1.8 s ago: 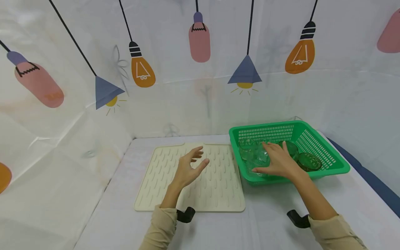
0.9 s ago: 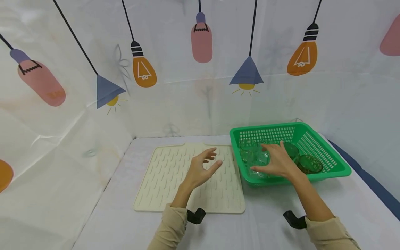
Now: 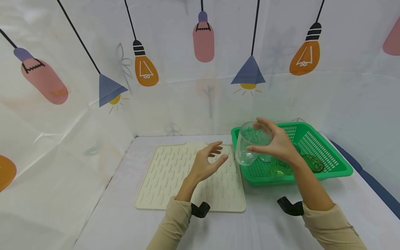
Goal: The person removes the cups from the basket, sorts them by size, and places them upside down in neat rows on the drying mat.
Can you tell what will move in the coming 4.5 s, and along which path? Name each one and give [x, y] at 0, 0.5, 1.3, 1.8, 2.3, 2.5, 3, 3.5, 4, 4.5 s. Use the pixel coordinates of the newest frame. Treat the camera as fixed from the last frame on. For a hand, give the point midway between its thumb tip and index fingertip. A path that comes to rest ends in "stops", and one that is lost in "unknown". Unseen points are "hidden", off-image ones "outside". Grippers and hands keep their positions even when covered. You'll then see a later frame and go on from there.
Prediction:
tall clear glass: [252, 142] [239, 149] [227, 153] [227, 155] [226, 155] [226, 155] stops
left hand: [226, 150] [226, 146] [228, 145] [224, 148] [229, 150] [228, 150] [228, 151] [221, 151] [209, 149] [207, 150]
right hand: [254, 134] [239, 141] [225, 148] [226, 148] [227, 150] [226, 150] [224, 151] [223, 151] [239, 153] [242, 155]

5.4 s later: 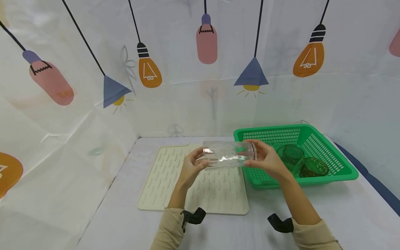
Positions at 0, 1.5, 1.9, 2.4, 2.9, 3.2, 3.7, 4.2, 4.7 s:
tall clear glass: [228, 154] [215, 146] [211, 142] [205, 140] [198, 138] [192, 138] [182, 139] [177, 144] [174, 148]
left hand: [209, 155] [157, 201] [148, 208] [144, 205] [138, 204] [136, 202] [138, 198] stops
right hand: [245, 154] [229, 136] [222, 132] [217, 130] [208, 127] [200, 127] [186, 130] [178, 137] [173, 142]

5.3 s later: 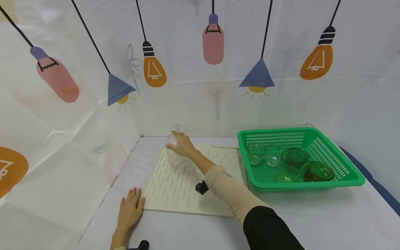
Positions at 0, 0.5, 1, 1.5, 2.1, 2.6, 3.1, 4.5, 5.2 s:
right hand: [168, 138] [167, 139] [168, 138] [173, 137] [190, 144] [221, 153] [257, 156] [295, 159] [298, 161]

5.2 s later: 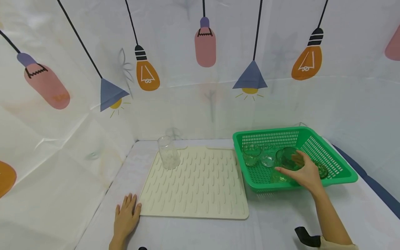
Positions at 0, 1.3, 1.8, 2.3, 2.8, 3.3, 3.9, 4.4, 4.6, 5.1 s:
tall light green glass: [286, 165] [272, 154] [257, 153] [241, 156] [231, 158] [224, 165] [220, 166] [220, 167] stops
right hand: [292, 160] [275, 145] [260, 146] [242, 148] [231, 150] [223, 156] [221, 159] [221, 161] stops

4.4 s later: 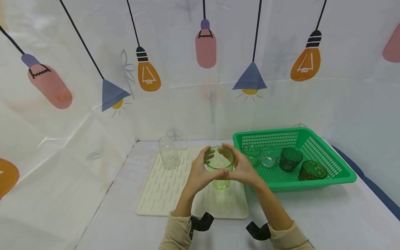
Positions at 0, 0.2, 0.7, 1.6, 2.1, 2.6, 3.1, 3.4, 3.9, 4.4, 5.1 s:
tall light green glass: [220, 166] [219, 166] [218, 168] [214, 163] [216, 162] [220, 162] [225, 159] [225, 158] [220, 155] [217, 148] [208, 140]
left hand: [219, 158] [219, 158] [220, 159] [207, 157] [203, 156] [201, 155] [204, 167] [191, 179] [153, 194] [134, 202] [134, 206]
right hand: [221, 161] [220, 161] [221, 162] [231, 167] [230, 170] [233, 169] [241, 161] [242, 155] [236, 146] [229, 138] [217, 130]

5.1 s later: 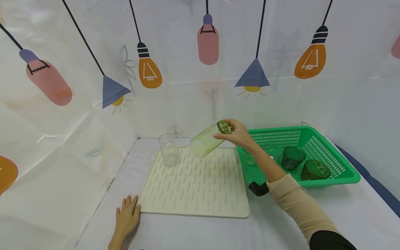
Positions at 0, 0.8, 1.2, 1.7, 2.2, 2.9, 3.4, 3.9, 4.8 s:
tall light green glass: [209, 139] [199, 141] [194, 145] [191, 148] stops
right hand: [219, 128] [201, 132] [195, 135] [189, 138] [186, 140] [186, 141] [191, 142] [203, 143] [242, 158]

